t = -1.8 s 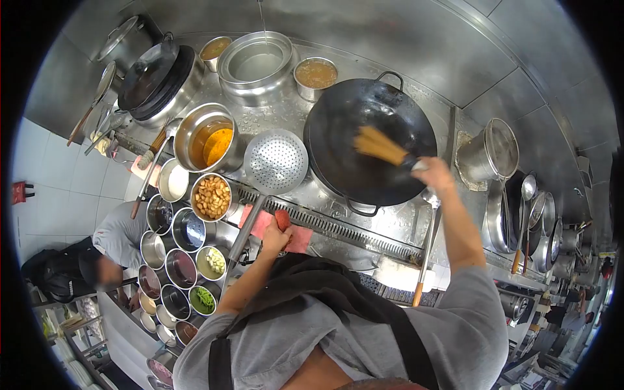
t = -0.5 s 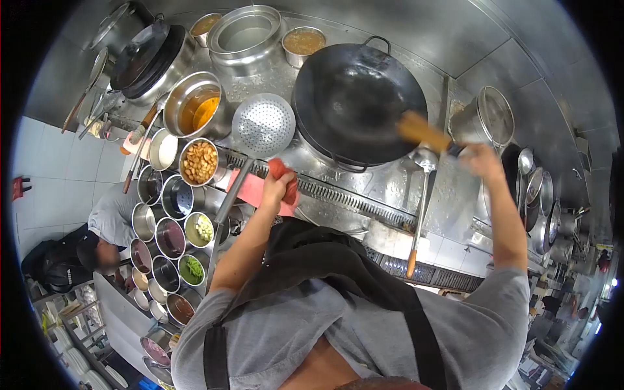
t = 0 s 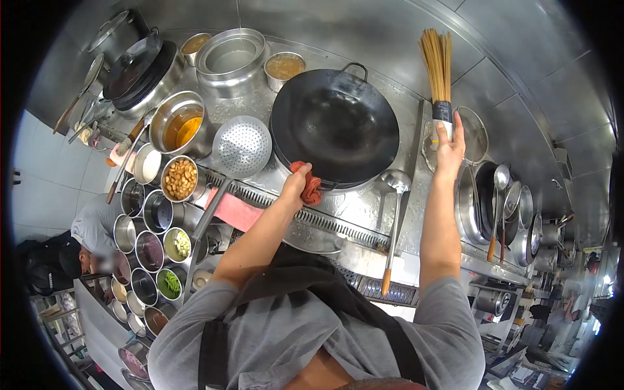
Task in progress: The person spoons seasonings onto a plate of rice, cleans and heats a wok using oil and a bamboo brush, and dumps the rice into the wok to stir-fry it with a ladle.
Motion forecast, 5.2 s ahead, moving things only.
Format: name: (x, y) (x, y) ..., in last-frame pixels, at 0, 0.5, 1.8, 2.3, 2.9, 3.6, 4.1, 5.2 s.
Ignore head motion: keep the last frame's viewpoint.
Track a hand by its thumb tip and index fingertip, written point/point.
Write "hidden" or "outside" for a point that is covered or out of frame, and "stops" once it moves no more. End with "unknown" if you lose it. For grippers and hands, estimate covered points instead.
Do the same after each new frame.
bamboo wok brush: (440, 83) (363, 105) (381, 166) (320, 183) (443, 155) (332, 146) (409, 184) (355, 214)
red cloth: (308, 185) (301, 175) (289, 190) (263, 192) (282, 183) (306, 181) (252, 206) (252, 215)
left hand: (311, 164)/(312, 171) (307, 171)/(302, 166) (294, 183)/(294, 177) (265, 200)/(260, 188) (289, 178)/(285, 172) (307, 171)/(301, 171) (264, 209)/(249, 203) (252, 295)/(247, 291)
right hand: (438, 121)/(454, 111) (361, 128)/(372, 115) (408, 211)/(414, 192) (352, 233)/(357, 212) (451, 192)/(461, 179) (366, 157)/(367, 142) (398, 223)/(414, 212) (380, 279)/(391, 269)

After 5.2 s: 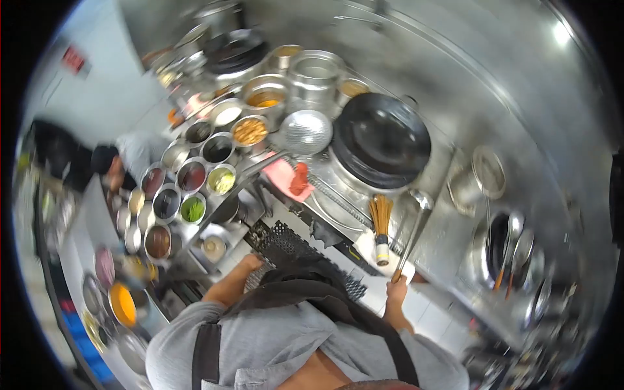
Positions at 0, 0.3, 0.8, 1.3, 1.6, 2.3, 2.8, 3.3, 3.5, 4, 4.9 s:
steel ladle with wooden handle: (412, 236) (420, 234) (363, 175) (269, 135) (262, 112) (293, 172) (293, 122) (274, 92) (270, 90) (260, 99) (277, 100)
left hand: (262, 260)/(257, 257) (230, 298)/(227, 298) (244, 309)/(245, 309) (261, 333)/(262, 334) (292, 342)/(289, 342) (261, 344)/(258, 346) (267, 346)/(266, 346) (239, 284)/(238, 285) (242, 274)/(240, 275) (221, 271)/(222, 273) (222, 256)/(222, 254)
right hand: (389, 279)/(402, 272) (409, 264)/(409, 268) (357, 216)/(359, 218) (285, 180)/(285, 180) (270, 161)/(272, 159) (303, 211)/(302, 207) (311, 161)/(313, 157) (304, 89)/(301, 87) (302, 90)/(301, 88) (286, 115)/(287, 117) (302, 131)/(301, 121)

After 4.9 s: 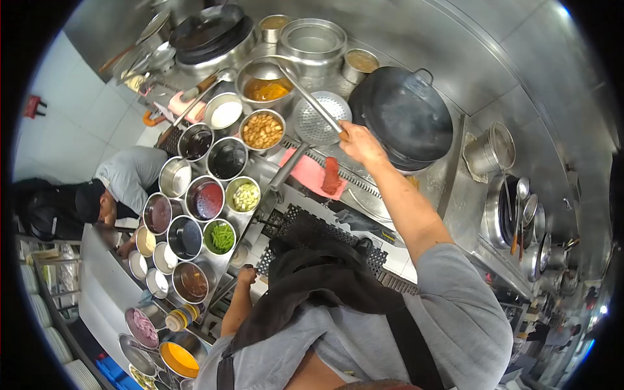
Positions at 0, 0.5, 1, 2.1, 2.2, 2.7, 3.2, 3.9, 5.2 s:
steel ladle with wooden handle: (310, 99) (454, 95) (534, 187) (512, 176) (516, 178) (525, 183) (443, 164) (468, 143) (431, 232)
wire mesh strainer: (502, 146) (502, 146) (502, 146) (477, 112) (481, 114) (500, 148) stops
left hand: (256, 267)/(254, 264) (386, 233)/(382, 237) (516, 195)/(513, 197) (481, 179)/(481, 179) (485, 179)/(486, 178) (500, 184)/(496, 186) (395, 219)/(392, 223) (339, 195)/(335, 194) (338, 268)/(336, 265)
right hand: (347, 135)/(342, 122) (468, 125)/(465, 123) (531, 212)/(532, 206) (528, 198)/(523, 195) (531, 200)/(526, 197) (537, 213)/(532, 209) (475, 199)/(469, 192) (479, 189)/(482, 175) (384, 370)/(382, 368)

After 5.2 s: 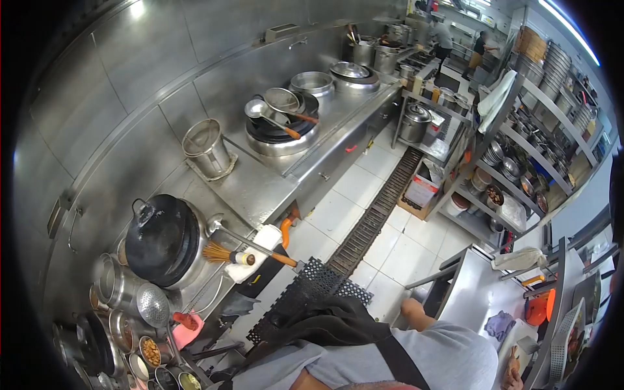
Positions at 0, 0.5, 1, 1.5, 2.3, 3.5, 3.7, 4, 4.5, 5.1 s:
left hand: (274, 332)/(272, 332) (288, 306)/(286, 307) (281, 332)/(279, 332) (283, 323)/(282, 324) (282, 322)/(281, 323) (279, 325)/(278, 326) stops
right hand: (403, 305)/(402, 304) (371, 299)/(376, 300) (380, 292)/(385, 291) (374, 287)/(377, 286) (382, 296)/(387, 296) (377, 295)/(382, 295) (377, 293)/(382, 293) (376, 292)/(380, 292) stops

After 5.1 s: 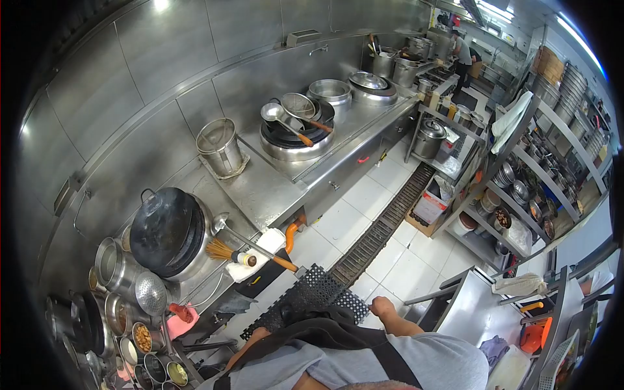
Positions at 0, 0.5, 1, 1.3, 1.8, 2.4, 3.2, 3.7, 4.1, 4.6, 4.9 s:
black wok: (162, 228) (162, 228) (162, 228) (162, 228) (162, 228) (162, 228) (162, 228) (162, 228) (162, 229) (171, 226) (173, 220)
red cloth: (180, 312) (180, 312) (180, 312) (180, 312) (180, 312) (180, 312) (177, 307) (164, 277) (173, 266) (170, 268) (175, 262)
left hand: (271, 332)/(270, 333) (270, 332)/(269, 333) (270, 332)/(269, 333) (268, 331)/(267, 332) (268, 335)/(267, 335) (179, 313)/(170, 320) (175, 302)/(176, 304) (155, 270)/(161, 271) (170, 260)/(171, 258) (164, 258)/(167, 255) (169, 251)/(173, 249)
right hand: (370, 304)/(374, 304) (369, 302)/(374, 302) (368, 299)/(373, 299) (367, 300)/(371, 300) (363, 303)/(369, 303) (353, 300)/(360, 300) (255, 283)/(258, 283) (259, 281)/(256, 275) (284, 288)/(283, 286) (291, 285)/(297, 285) (288, 284)/(294, 283)

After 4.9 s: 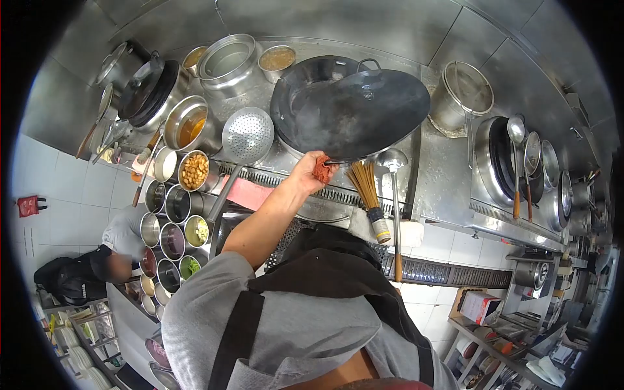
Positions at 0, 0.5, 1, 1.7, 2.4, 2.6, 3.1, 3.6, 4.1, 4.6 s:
black wok: (361, 115) (334, 107) (322, 98) (399, 62) (475, 32) (472, 24) (374, 96) (327, 101) (315, 96) (315, 96)
red cloth: (322, 170) (297, 161) (283, 145) (352, 76) (484, 26) (482, 14) (321, 117) (298, 150) (254, 174) (246, 186)
steel ladle with wooden handle: (396, 210) (396, 210) (396, 210) (396, 210) (396, 210) (396, 210) (396, 210) (405, 200) (308, 98) (214, 123)
left hand: (327, 151)/(334, 154) (302, 153)/(298, 152) (288, 139)/(284, 143) (366, 58)/(366, 61) (489, 23)/(494, 22) (484, 14)/(475, 4) (328, 101)/(327, 103) (304, 143)/(299, 141) (260, 176)/(250, 172) (252, 193)/(238, 185)
right hand: (381, 286)/(383, 286) (377, 282)/(379, 282) (388, 291)/(389, 288) (406, 293)/(407, 294) (403, 311)/(400, 311) (405, 307)/(402, 309) (426, 288)/(426, 287) (403, 251)/(408, 242) (306, 165)/(311, 146) (216, 139)/(214, 132)

